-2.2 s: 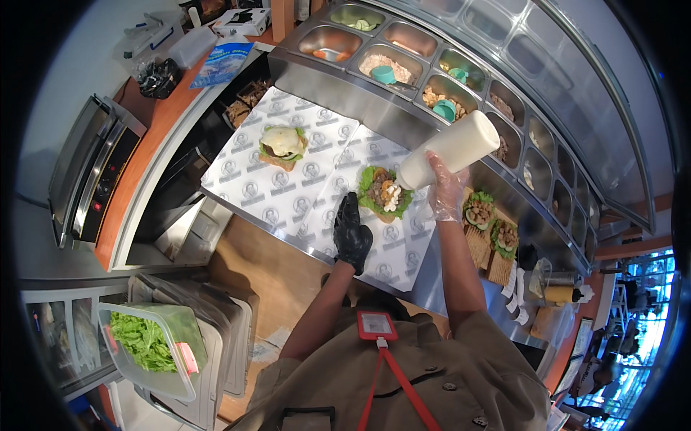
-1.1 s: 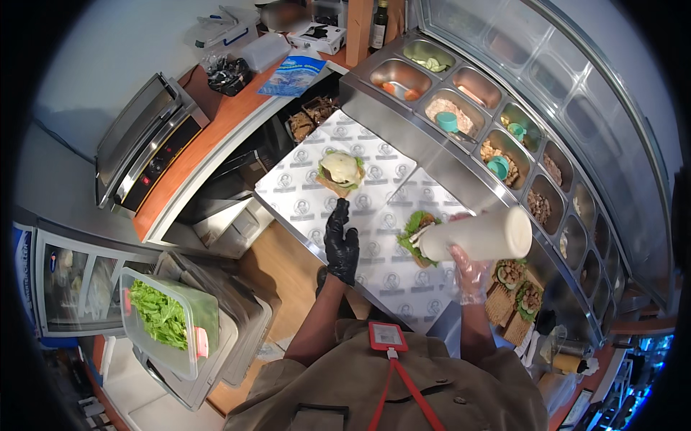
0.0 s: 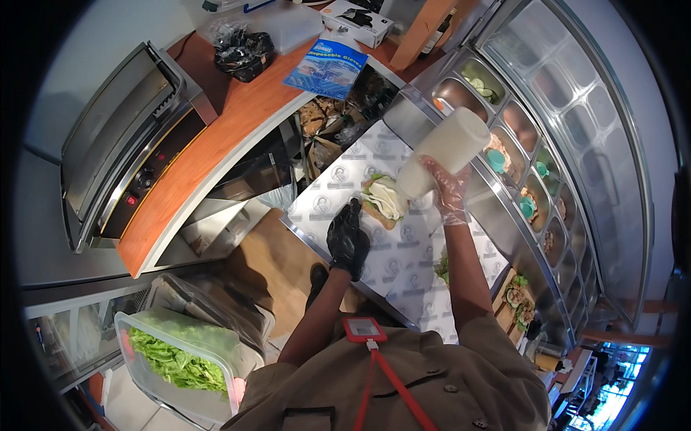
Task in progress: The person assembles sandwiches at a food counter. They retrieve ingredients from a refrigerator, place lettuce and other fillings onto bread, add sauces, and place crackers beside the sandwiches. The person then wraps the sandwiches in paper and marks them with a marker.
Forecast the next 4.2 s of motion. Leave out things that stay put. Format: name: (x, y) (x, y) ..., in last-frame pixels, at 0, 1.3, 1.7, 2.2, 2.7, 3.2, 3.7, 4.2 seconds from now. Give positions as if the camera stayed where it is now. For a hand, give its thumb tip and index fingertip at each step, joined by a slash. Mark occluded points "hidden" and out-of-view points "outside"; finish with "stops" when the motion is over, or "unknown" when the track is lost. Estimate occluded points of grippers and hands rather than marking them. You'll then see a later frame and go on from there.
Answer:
white sauce squeeze bottle: (444, 153) (546, 289) (553, 294) (557, 296) (553, 318) (554, 317) (558, 320) (545, 330)
left hand: (356, 229)/(355, 200) (458, 310)/(475, 304) (457, 315)/(473, 310) (458, 313)/(474, 309) (469, 316)/(481, 311) stops
right hand: (420, 152)/(431, 140) (544, 287)/(549, 284) (554, 290)/(560, 288) (556, 294)/(560, 294) (552, 315)/(556, 314) (554, 312)/(559, 312) (557, 317)/(562, 317) (546, 333)/(547, 325)

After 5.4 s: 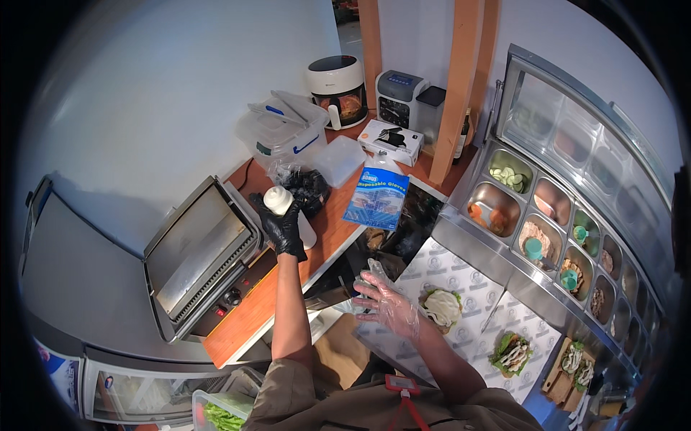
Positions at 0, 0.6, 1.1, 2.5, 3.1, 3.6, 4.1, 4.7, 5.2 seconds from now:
clear container lid with blue handle: (283, 124) (283, 124) (283, 124) (278, 89) (295, 100) (285, 131) (308, 138) stops
metal tongs: (285, 105) (285, 105) (285, 105) (270, 65) (295, 59) (268, 101) hidden hidden hidden
toasted bread slice: hidden hidden hidden hidden hidden (164, 106) (258, 207) (415, 337) (438, 312)
left hand: (297, 199)/(257, 192) (382, 300)/(389, 286) (372, 210)/(374, 206) (224, 118)/(226, 115) (275, 140)/(271, 127) (155, 109)/(163, 89) unknown
right hand: (381, 281)/(364, 275) (397, 284)/(366, 294) (484, 266)/(462, 250) (288, 85)/(296, 82) (314, 86)/(322, 84) (282, 125)/(285, 118) (394, 86)/(398, 77) (529, 375)/(529, 370) (503, 383)/(504, 378)

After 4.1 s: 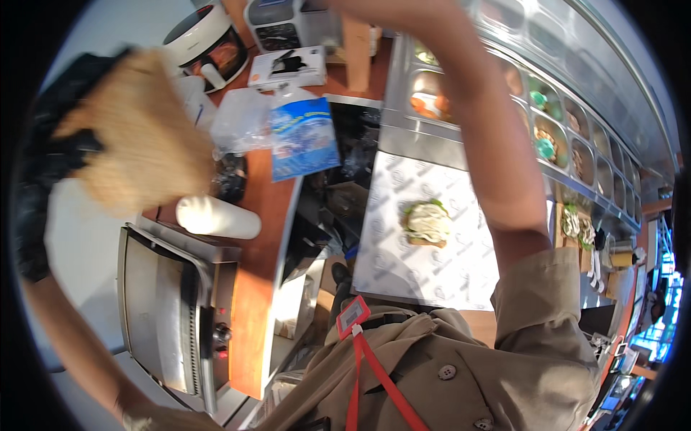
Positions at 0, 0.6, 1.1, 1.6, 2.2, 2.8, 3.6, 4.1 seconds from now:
toasted bread slice: (176, 241) (415, 266) (428, 233) (437, 219) stops
toasted bread slice: hidden hidden (417, 268) (421, 271) (505, 244) (526, 243) stops
toasted bread slice: hidden hidden hidden hidden hidden (461, 278) (417, 264) (506, 241)
right hand: outside (547, 261)/(545, 256) (523, 274)/(522, 269) (522, 285)/(521, 280) (545, 288)/(544, 282) (553, 294)/(551, 290) (533, 291)/(531, 287) (543, 293)/(540, 289)

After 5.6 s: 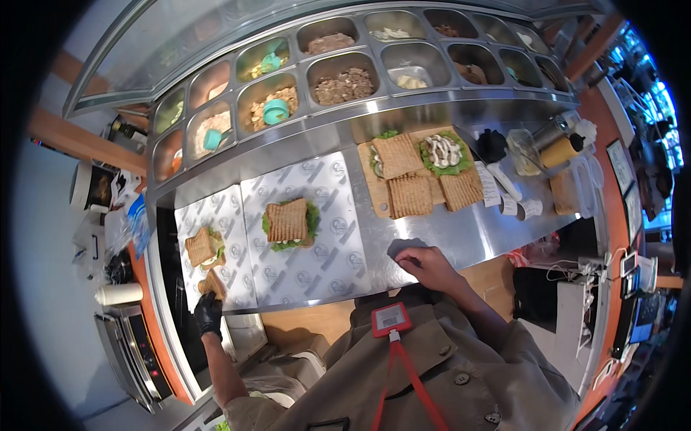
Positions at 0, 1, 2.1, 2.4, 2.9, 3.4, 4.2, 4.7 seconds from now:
toasted bread slice: (214, 286) (446, 145) stops
printed wrapping paper sheet: (301, 232) (301, 232) (301, 232) (301, 232) (301, 232) (301, 232) (308, 216) (301, 209)
left hand: (216, 301)/(211, 293) (430, 172)/(428, 155) (279, 232)/(265, 209) (289, 212)/(280, 196) (276, 210)/(275, 193) (279, 237)/(284, 215) (294, 271)/(296, 270) (296, 242)/(294, 241)
right hand: (403, 264)/(401, 260) (471, 240)/(469, 237) (341, 288)/(337, 279) (343, 290)/(342, 285) (333, 283)/(335, 279) (297, 230)/(304, 227) (331, 187)/(330, 180) (305, 175)/(306, 166)

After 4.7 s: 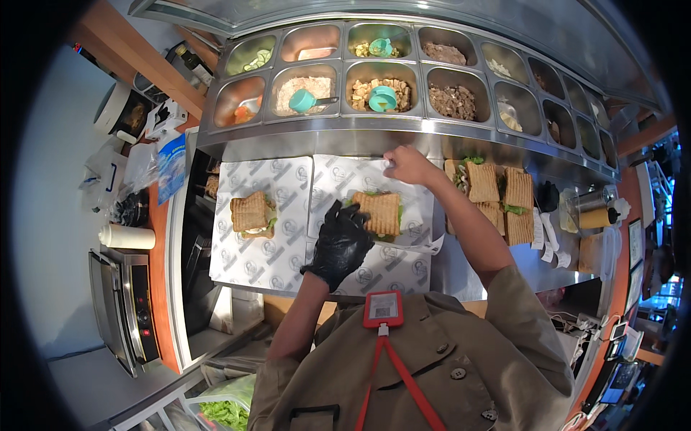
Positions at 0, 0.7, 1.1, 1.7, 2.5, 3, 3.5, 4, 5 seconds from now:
printed wrapping paper sheet: (375, 207) (373, 219) (374, 219) (363, 218) (367, 220) (371, 221) (373, 221) (374, 218) (366, 233)
left hand: (368, 240)/(365, 239) (368, 213)/(366, 208) (365, 211)/(364, 211) (342, 209)/(339, 203) (346, 216)/(338, 212) (343, 221)/(337, 216) (332, 227)/(338, 219) (341, 213)/(339, 206) (353, 222)/(347, 205)
right hand: (386, 174)/(388, 165) (391, 218)/(393, 213) (387, 211)/(382, 204) (384, 217)/(382, 216) (389, 220)/(395, 216) (400, 235)/(402, 230) (411, 232)/(412, 226) (405, 225)/(408, 225) (373, 212)/(379, 214)

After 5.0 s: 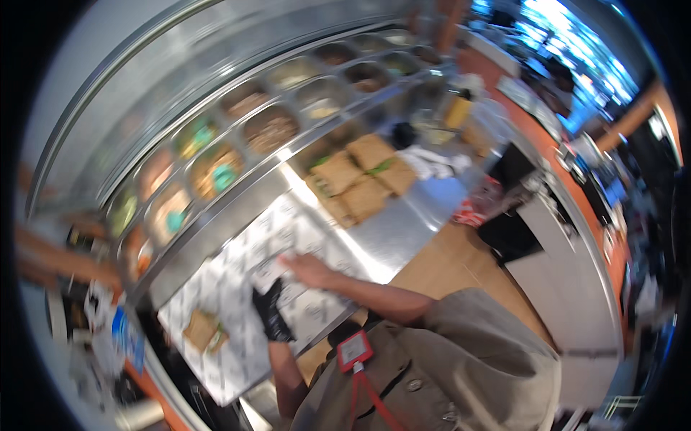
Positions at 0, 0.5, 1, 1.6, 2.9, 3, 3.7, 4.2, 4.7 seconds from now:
printed wrapping paper sheet: (279, 280) hidden hidden (333, 266) (273, 284) stops
black marker: hidden hidden hidden hidden (304, 256) (303, 254) (288, 253) (292, 246) (295, 243)
left hand: (274, 282)/(262, 273) (282, 263)/(254, 253) (295, 222)/(271, 217) (378, 245)/(366, 232) (286, 313)/(290, 307) stops
right hand: (279, 262)/(288, 261) (534, 182)/(530, 181) (593, 184)/(594, 182) (592, 163)/(593, 158) (288, 275)/(288, 270) (286, 273)/(286, 268) (273, 269)/(276, 267) (279, 264)/(280, 262) (280, 260)/(283, 258)

